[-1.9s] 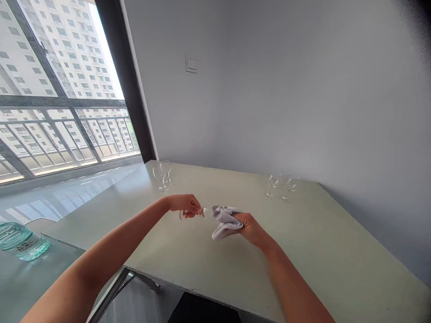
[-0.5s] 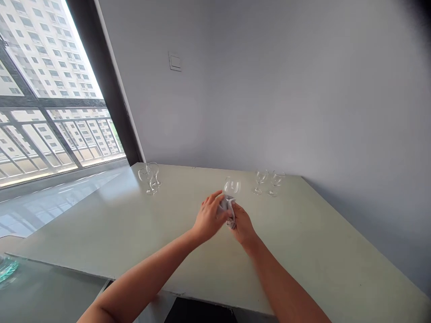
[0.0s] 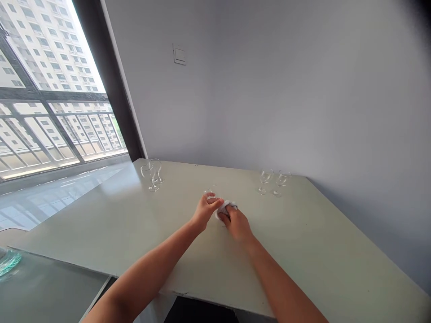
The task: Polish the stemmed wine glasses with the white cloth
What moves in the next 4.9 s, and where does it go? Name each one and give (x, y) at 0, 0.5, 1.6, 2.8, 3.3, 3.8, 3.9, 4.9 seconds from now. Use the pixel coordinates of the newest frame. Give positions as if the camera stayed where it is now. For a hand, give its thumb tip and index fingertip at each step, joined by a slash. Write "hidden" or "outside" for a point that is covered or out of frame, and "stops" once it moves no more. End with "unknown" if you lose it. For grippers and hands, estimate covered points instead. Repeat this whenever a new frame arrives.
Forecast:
white cloth: (226, 209) (211, 212) (217, 244) (217, 244) (216, 239) (228, 220) (230, 220) (222, 219)
stemmed wine glass: (213, 200) (205, 197) (210, 196) (249, 179) stops
stemmed wine glass: (150, 176) (150, 176) (150, 176) (150, 176) (149, 176) (174, 179) (186, 181) (218, 204)
left hand: (222, 200)/(216, 195) (212, 194)/(216, 205) (221, 205)/(210, 190) (211, 200)/(208, 194) (157, 180)/(144, 179) (180, 184)/(174, 180) (188, 188)/(183, 181) (219, 211)/(219, 199)
right hand: (223, 213)/(223, 213) (215, 224)/(211, 222) (217, 205)/(215, 207) (226, 202)/(230, 215) (218, 217)/(218, 224) (238, 202)/(236, 206) (241, 202)/(238, 205) (227, 209)/(223, 208)

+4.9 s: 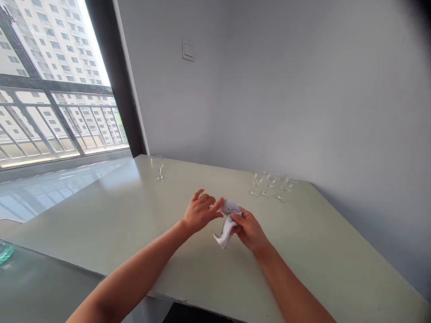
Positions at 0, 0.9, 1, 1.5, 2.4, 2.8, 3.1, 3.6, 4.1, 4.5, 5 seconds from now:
white cloth: (227, 223) (232, 231) (232, 225) (227, 228) (239, 214) (226, 213) (233, 219) (222, 230) (220, 212) (227, 214) (216, 230)
stemmed wine glass: (223, 207) (225, 215) (227, 210) (227, 217) (235, 218) (230, 200) (239, 201) (219, 202) (203, 196) stops
left hand: (222, 214)/(223, 201) (220, 217)/(220, 224) (219, 214)/(221, 209) (217, 221)/(218, 222) (225, 221)/(225, 214) (218, 208)/(221, 194) (230, 229)/(233, 204) (223, 210)/(218, 197) (211, 197)/(206, 193) (212, 195)/(214, 197) (215, 199)/(203, 185)
right hand: (232, 213)/(227, 211) (236, 224)/(230, 218) (236, 214)/(231, 213) (231, 232)/(226, 225) (244, 203)/(241, 208) (233, 208)/(225, 205) (230, 209)/(222, 206) (222, 218)/(220, 223) (224, 225)/(215, 217) (228, 217)/(225, 212) (222, 214)/(209, 225)

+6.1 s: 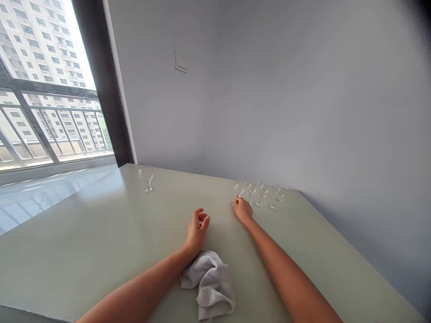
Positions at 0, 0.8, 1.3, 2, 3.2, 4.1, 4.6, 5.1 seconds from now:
white cloth: (210, 283) (211, 281) (208, 263) (233, 246) (232, 262) (240, 217) (233, 238) (226, 225)
stemmed wine glass: (147, 178) (147, 178) (146, 179) (207, 202) (222, 243) (212, 222) (232, 241) (226, 218)
left hand: (207, 216)/(204, 211) (184, 205)/(182, 204) (156, 183)/(145, 178) (206, 209)/(203, 199) (218, 240)/(213, 253) (208, 222)/(200, 231) (224, 245)/(220, 236) (213, 228)/(219, 210)
right hand: (236, 201)/(236, 202) (214, 257)/(230, 265) (217, 242)/(217, 252) (247, 221)/(241, 221) (233, 252)/(227, 248) (244, 221)/(236, 213) (233, 222)/(229, 231) (236, 221)/(230, 219)

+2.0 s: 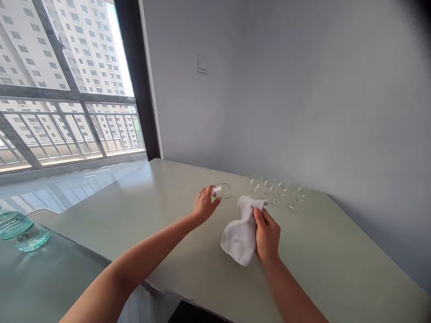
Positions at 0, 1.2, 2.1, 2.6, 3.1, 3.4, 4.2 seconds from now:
white cloth: (242, 232) (241, 246) (252, 209) (244, 228) (237, 214) (234, 217) (228, 229)
stemmed wine glass: (221, 191) (231, 225) (224, 208) (241, 227) (237, 206) (239, 201) (223, 205)
left hand: (220, 198)/(218, 190) (228, 225)/(224, 236) (221, 209)/(213, 217) (235, 231)/(232, 223) (226, 215)/(231, 200) (226, 220)/(233, 201) (231, 213)/(230, 207)
right hand: (256, 211)/(252, 211) (241, 236)/(237, 232) (255, 213)/(249, 205) (245, 212)/(241, 220) (247, 211)/(241, 208) (241, 213)/(235, 207) (235, 215)/(231, 219)

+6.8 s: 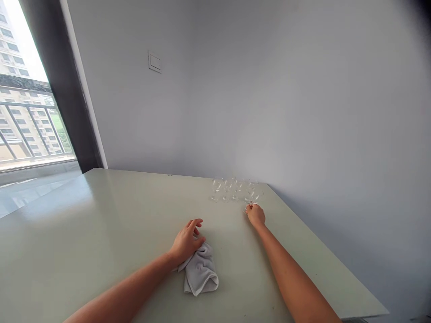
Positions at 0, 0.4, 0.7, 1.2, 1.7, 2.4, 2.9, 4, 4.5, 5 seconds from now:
white cloth: (200, 271) (200, 271) (200, 271) (194, 252) (196, 227) (191, 201) (123, 193) (131, 241) (217, 264) (213, 259)
left hand: (201, 238)/(203, 223) (202, 239)/(205, 225) (203, 239)/(206, 231) (194, 217)/(195, 216) (171, 208)/(183, 196) (199, 209)/(196, 198) (136, 194)/(129, 189) (139, 256)/(144, 234) (226, 282)/(229, 254) (219, 197)/(212, 190)
right hand: (249, 207)/(247, 209) (248, 205)/(247, 207) (249, 207)/(250, 207) (198, 245)/(198, 239) (210, 246)/(205, 237) (208, 244)/(204, 247) (207, 245)/(204, 248) (202, 245)/(197, 251) (216, 228)/(211, 231) (217, 224)/(214, 231)

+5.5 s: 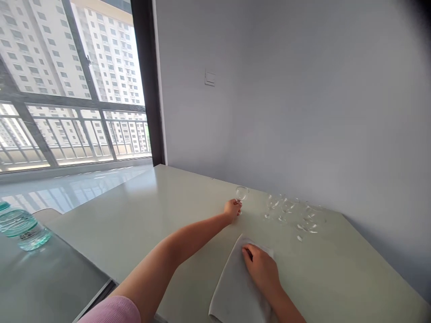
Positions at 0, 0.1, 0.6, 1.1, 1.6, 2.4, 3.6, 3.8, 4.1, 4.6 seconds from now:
stemmed wine glass: (271, 205) (271, 205) (271, 205) (271, 205) (270, 205) (194, 187) (166, 184) stops
stemmed wine glass: (241, 197) (226, 193) (169, 179) stops
stemmed wine glass: (284, 208) (284, 208) (284, 208) (284, 208) (284, 208) (284, 208) (284, 208) (284, 208) (287, 206) (233, 193)
left hand: (243, 204)/(242, 203) (228, 198)/(228, 198) (174, 180)/(173, 181) (179, 191)/(174, 183) (269, 214)/(263, 200) (197, 196)/(197, 194) (226, 204)/(227, 199) (261, 213)/(261, 208) (292, 218)/(285, 205) (236, 202)/(235, 199)

